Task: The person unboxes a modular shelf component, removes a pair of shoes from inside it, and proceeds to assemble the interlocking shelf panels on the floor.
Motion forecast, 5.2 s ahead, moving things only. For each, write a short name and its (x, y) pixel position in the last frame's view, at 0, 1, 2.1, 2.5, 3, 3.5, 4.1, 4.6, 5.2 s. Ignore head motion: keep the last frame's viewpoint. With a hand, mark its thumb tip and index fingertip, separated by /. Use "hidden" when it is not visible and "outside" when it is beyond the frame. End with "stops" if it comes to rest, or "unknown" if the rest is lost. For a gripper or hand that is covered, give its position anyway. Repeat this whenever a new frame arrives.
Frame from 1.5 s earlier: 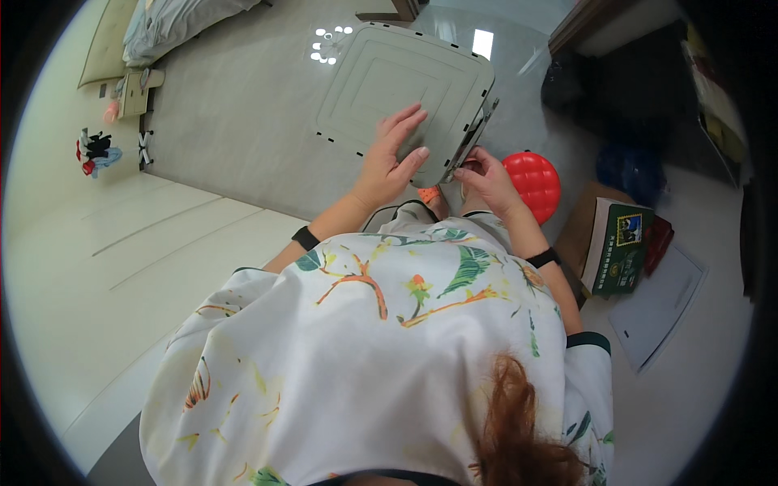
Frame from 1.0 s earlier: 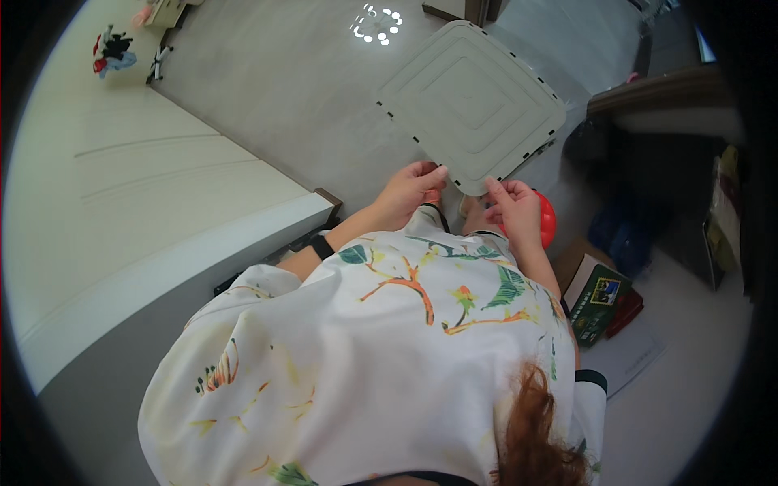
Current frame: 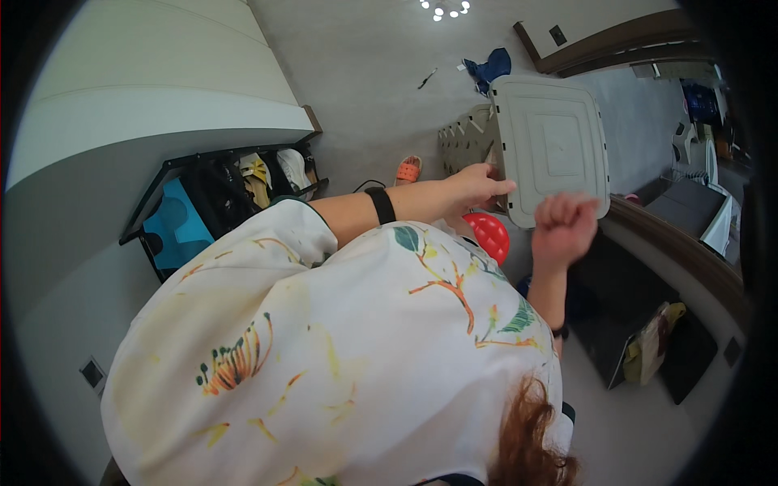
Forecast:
left hand: (511, 181)/(505, 183) (504, 147)/(507, 162) (510, 165)/(514, 161) (493, 224)/(499, 179) (497, 213)/(504, 176) stops
right hand: (583, 195)/(560, 217) (552, 137)/(535, 162) (558, 159)/(541, 178) (525, 228)/(516, 247) (531, 213)/(517, 223) (528, 214)/(516, 223) (529, 213)/(515, 222) (530, 215)/(517, 223) (525, 213)/(510, 230)

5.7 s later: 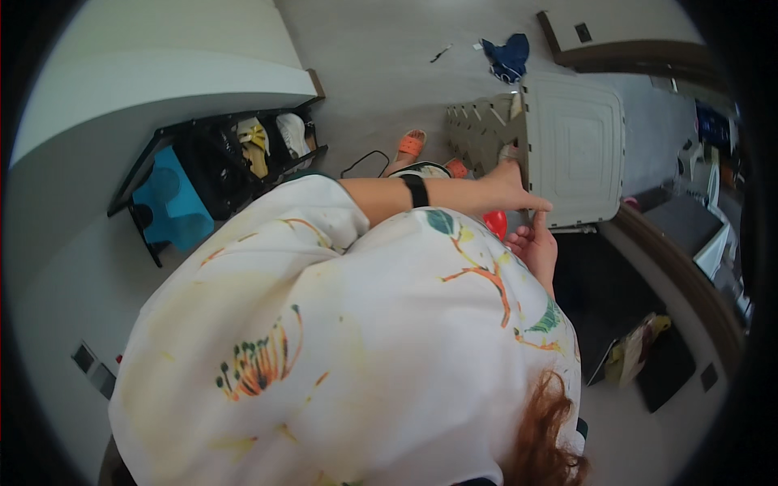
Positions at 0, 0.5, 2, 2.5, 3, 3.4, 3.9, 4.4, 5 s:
gray plastic shelf panel: (574, 151) (577, 147) (562, 139) (554, 150) (555, 165) (541, 161) (546, 160) (544, 166) (544, 169)
left hand: (542, 206)/(533, 173) (544, 204)/(524, 178) (515, 217)/(524, 178) (529, 185)/(527, 165) (535, 169)/(533, 152) (535, 174)/(535, 162) (534, 172)/(533, 161) (531, 174)/(531, 161) (531, 186)/(532, 164)
right hand: (543, 208)/(525, 225) (542, 211)/(525, 230) (522, 200)/(543, 156) (530, 209)/(534, 158) (536, 209)/(533, 162) (529, 209)/(530, 160) (535, 217)/(536, 161) (523, 210)/(531, 160) (515, 210)/(527, 160)

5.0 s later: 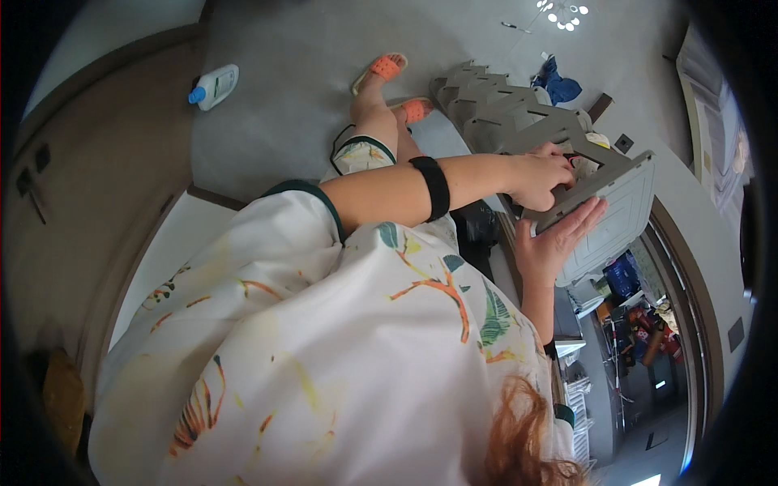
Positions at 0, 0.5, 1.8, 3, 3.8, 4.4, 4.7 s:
gray plastic shelf panel: (604, 219) (591, 218) (594, 203) (572, 200) (572, 206) (587, 228) (591, 223)
left hand: (551, 205)/(565, 190) (561, 205)/(558, 182) (530, 257)/(573, 264) (573, 184)/(613, 151) (609, 217)/(616, 201) (623, 223)/(626, 215) (626, 222)/(632, 218)
right hand: (534, 214)/(601, 198) (574, 246)/(605, 254) (558, 257)/(560, 238) (577, 228)/(587, 217) (573, 201)/(587, 189) (591, 230)/(604, 216) (608, 235)/(609, 223)

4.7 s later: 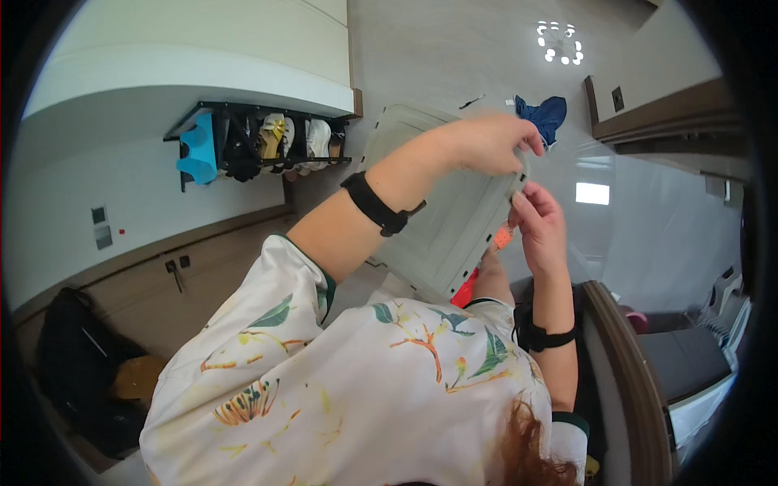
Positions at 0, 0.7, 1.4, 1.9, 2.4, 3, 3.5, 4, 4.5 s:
gray plastic shelf panel: (447, 204) (432, 186) (444, 198) (448, 206) (440, 215) (458, 174) (398, 227) (424, 191) (414, 192)
left hand: (514, 163)/(534, 150) (525, 169)/(544, 151) (383, 122)/(391, 108) (425, 138)/(444, 134) (438, 123)/(453, 152) (434, 118)/(452, 136) (365, 126)/(356, 122) (337, 137)/(333, 154) (337, 156)/(287, 158)
right hand: (517, 197)/(513, 185) (537, 216)/(537, 199) (548, 197)/(549, 190) (438, 102)/(470, 117) (434, 111)/(472, 129) outside/(536, 18) (405, 415)/(385, 447) (465, 351)/(444, 367) (468, 338)/(451, 360)

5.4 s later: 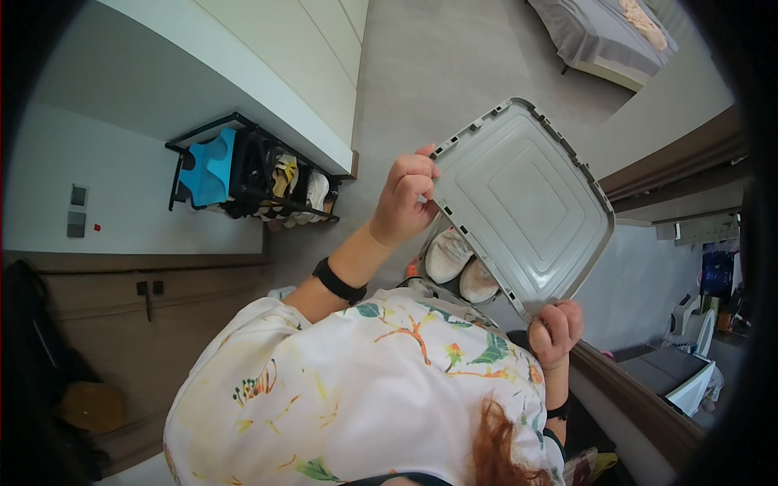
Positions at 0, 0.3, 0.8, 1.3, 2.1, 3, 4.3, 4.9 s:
gray plastic shelf panel: (523, 204) (522, 206) (522, 215) (524, 224) (553, 209) (594, 224) (491, 257) (557, 257)
left hand: (453, 190)/(428, 191) (453, 192)/(428, 194) (444, 195)/(429, 196) (441, 188)/(446, 181) (506, 225)/(513, 221) (443, 193)/(449, 191) (465, 248)/(472, 237) (429, 244)/(432, 246)
right hand: (542, 311)/(543, 327) (537, 316)/(541, 330) (532, 323)/(537, 335) (559, 306)/(566, 313) (519, 281)/(519, 281) (626, 261)/(630, 276) (493, 171)/(511, 175) (536, 162)/(541, 182)

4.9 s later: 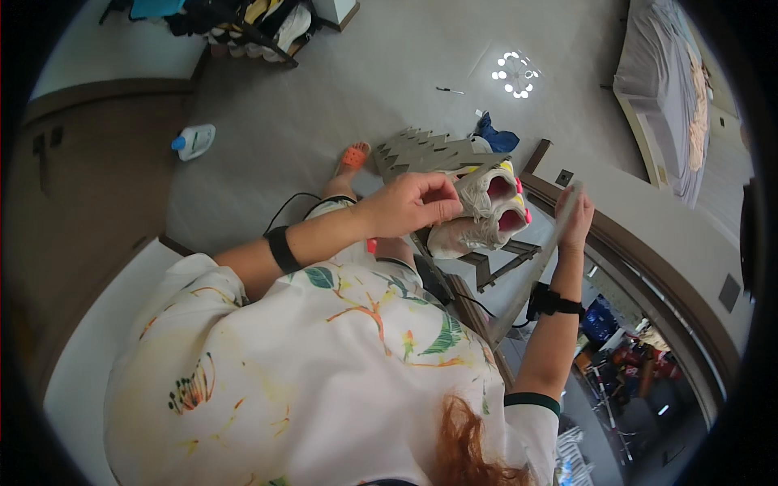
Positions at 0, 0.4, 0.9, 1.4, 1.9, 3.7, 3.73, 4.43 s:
gray plastic shelf panel: (535, 270) (575, 276) (581, 270) (554, 259) (580, 271) (571, 301) (576, 299) (526, 354)
left hand: (456, 212)/(453, 211) (463, 185)/(462, 181) (475, 193)/(471, 179) (477, 193)/(482, 175) (484, 198)/(489, 179) (456, 208)/(492, 197) (457, 212)/(494, 200) (452, 198)/(454, 206)
right hand: (575, 184)/(564, 199) (583, 189)/(570, 195) (581, 185)/(567, 191) (555, 164)/(544, 176) (576, 193)/(568, 201) (585, 218)/(578, 230) (585, 218)/(578, 230) (592, 219)/(585, 233)

